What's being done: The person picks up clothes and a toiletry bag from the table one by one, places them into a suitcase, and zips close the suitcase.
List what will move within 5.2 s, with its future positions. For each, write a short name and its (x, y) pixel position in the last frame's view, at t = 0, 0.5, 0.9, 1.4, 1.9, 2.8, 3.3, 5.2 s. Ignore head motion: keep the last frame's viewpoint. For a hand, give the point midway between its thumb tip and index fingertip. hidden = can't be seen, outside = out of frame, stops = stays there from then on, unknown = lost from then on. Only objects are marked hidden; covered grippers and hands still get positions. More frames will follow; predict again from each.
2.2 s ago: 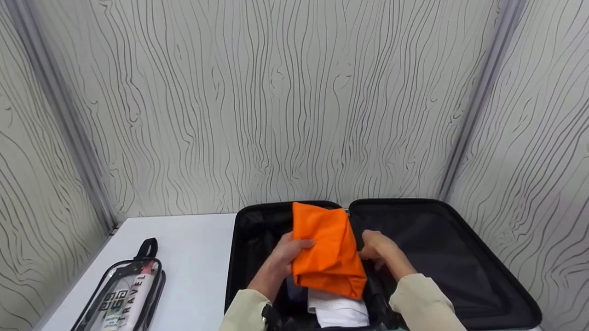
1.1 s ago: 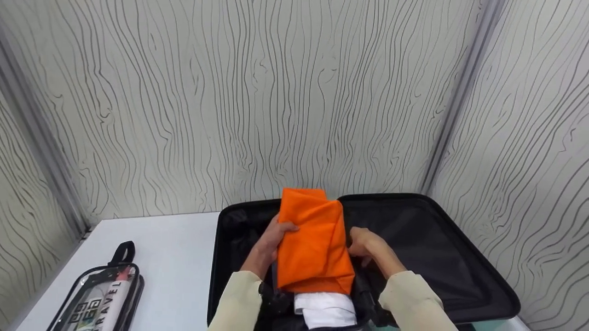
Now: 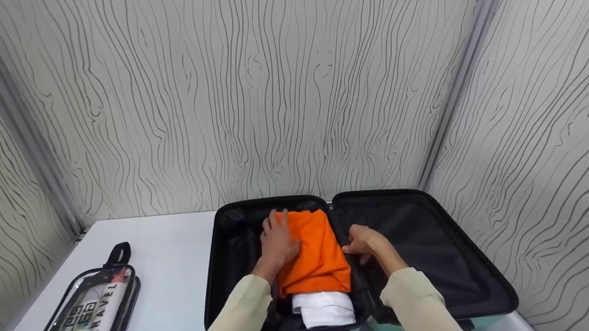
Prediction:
left hand: (301, 231) (339, 258) (340, 260) (334, 253) (315, 253) (271, 260) (232, 269) unknown

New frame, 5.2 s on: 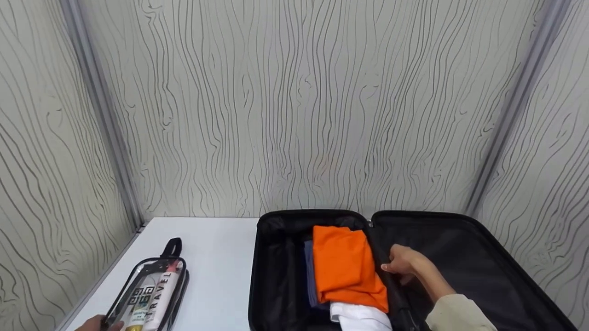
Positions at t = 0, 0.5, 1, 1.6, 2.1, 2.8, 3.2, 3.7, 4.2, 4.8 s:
clear travel toiletry bag: hidden hidden hidden (165, 283) (177, 276) (198, 267) (214, 262) (243, 259) (266, 259) (287, 265)

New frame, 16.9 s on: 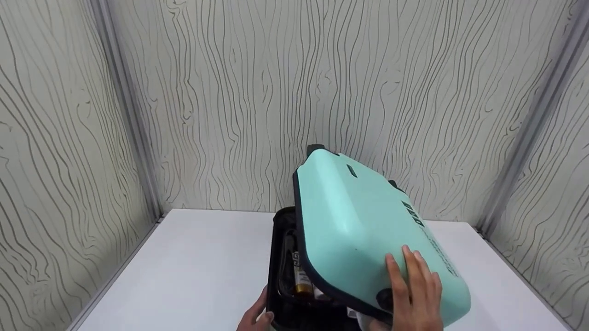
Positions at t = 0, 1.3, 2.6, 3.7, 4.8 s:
mint green suitcase with black lining: (361, 246) (349, 257) (346, 257) (345, 249) (349, 250)
left hand: (280, 306) (281, 296) (290, 304) (290, 288) (295, 289)
right hand: (381, 287) (323, 317) (325, 329) (428, 322) (431, 328)

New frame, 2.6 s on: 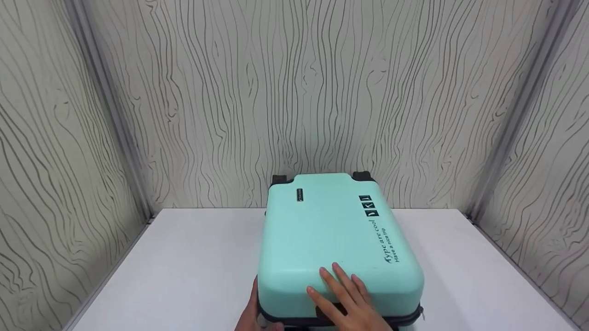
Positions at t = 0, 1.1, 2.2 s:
left hand: (283, 298) (283, 282) (287, 283)
right hand: (317, 321) (419, 308) (423, 314)

